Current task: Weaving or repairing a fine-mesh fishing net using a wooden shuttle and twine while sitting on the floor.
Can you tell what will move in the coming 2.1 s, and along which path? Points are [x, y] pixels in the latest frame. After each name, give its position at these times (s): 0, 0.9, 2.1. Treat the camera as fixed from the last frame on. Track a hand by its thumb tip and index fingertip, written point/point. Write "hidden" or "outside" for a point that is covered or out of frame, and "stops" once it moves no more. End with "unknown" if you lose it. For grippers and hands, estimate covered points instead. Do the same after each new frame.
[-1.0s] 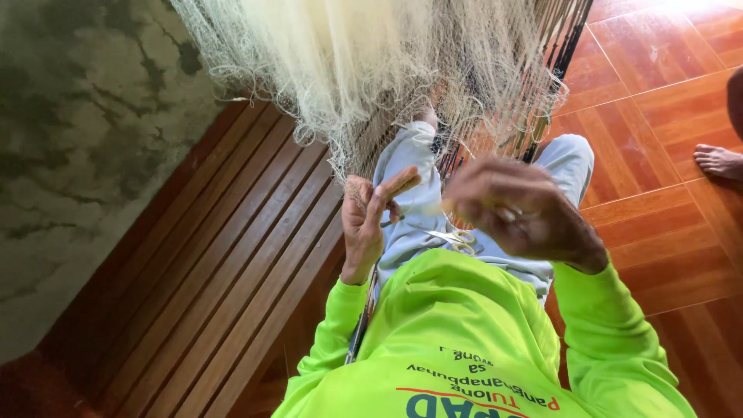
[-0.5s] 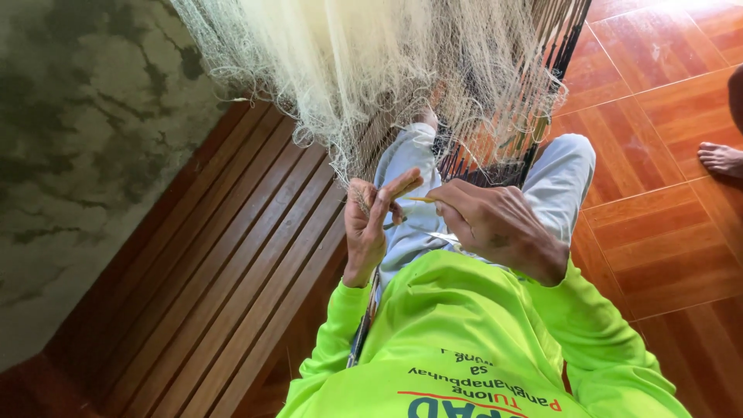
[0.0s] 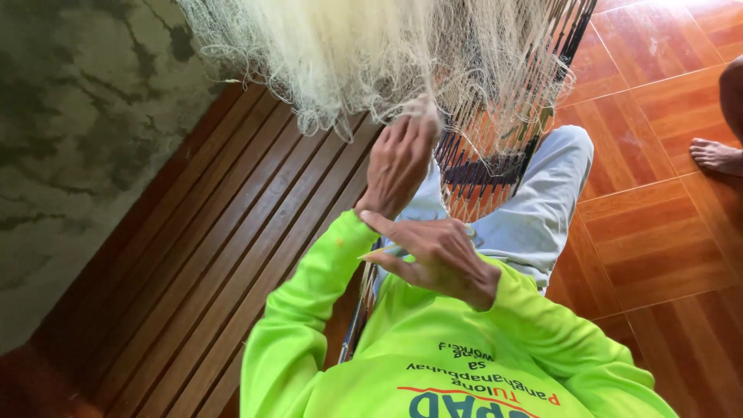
wooden netting shuttle: [373, 254] [361, 289] [372, 292]
left hand: [428, 130]/[428, 122] [476, 118]/[483, 118] [478, 119]/[483, 122]
right hand: [369, 256]/[363, 212] [375, 252]/[340, 243] [374, 262]/[344, 253]

